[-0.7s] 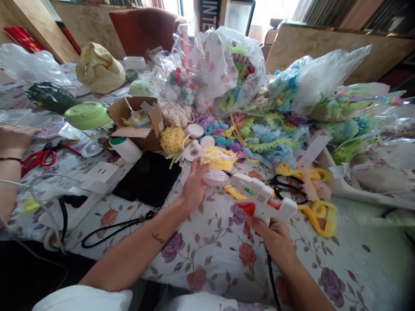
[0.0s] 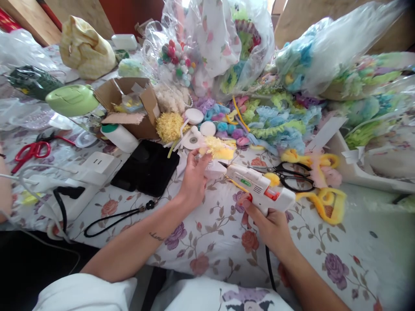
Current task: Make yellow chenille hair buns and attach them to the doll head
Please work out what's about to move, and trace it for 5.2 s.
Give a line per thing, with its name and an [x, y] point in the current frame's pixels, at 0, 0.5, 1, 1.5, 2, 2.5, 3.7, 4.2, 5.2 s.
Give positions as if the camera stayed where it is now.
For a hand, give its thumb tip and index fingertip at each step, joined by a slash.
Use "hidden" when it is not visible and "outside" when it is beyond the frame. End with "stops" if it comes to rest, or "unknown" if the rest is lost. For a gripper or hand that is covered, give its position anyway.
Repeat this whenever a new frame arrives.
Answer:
right hand: [243, 198]/[244, 209] [243, 197]/[245, 209] [244, 199]/[247, 212] [244, 199]/[248, 219] [244, 200]/[248, 220] [243, 200]/[248, 218] [245, 200]/[248, 213] [245, 199]/[248, 214] [245, 201]/[249, 217]

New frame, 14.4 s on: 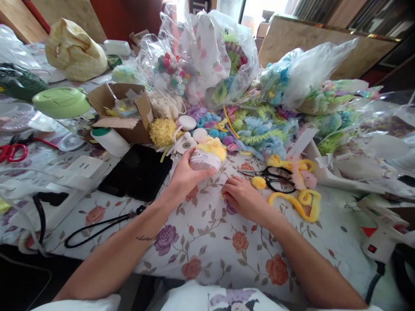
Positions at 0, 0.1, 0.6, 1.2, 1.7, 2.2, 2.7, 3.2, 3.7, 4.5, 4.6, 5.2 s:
doll head with yellow chenille hair on a clear plastic base: hidden [209, 154] [215, 160] [222, 165] stops
short yellow chenille strip: hidden [226, 192] [250, 187] [240, 171] [238, 170] [237, 170] [239, 169] [244, 173] [248, 173] [243, 170] [243, 170] [249, 174]
right hand: [227, 192]/[227, 199] [229, 188]/[229, 194] [249, 175]/[248, 180] [241, 167]/[242, 173] [240, 166]/[241, 173] [240, 168]/[240, 173] [241, 169]/[238, 174] [239, 171]/[235, 173] [242, 169]/[239, 170] [241, 169]/[241, 173] [241, 170]/[241, 175] [241, 172]/[239, 171]

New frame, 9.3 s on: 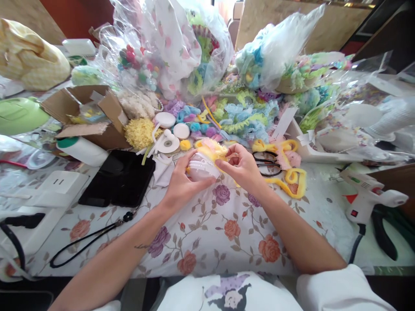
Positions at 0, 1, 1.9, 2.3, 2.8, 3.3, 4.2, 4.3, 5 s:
doll head with yellow chenille hair on a clear plastic base: [207, 160] [207, 160] [209, 161] [210, 159] [205, 170] stops
short yellow chenille strip: [222, 158] [222, 158] [223, 162] [221, 160] [213, 169] [213, 171] [212, 168] stops
left hand: [214, 178]/[198, 150] [214, 180]/[198, 149] [214, 180]/[199, 151] [214, 177]/[205, 151] [211, 176]/[212, 153] [211, 178]/[214, 159] stops
right hand: [218, 162]/[228, 158] [218, 165]/[228, 159] [217, 162]/[228, 159] [220, 158]/[227, 156] [220, 175]/[214, 165] [217, 176]/[209, 163] [215, 173]/[211, 162] stops

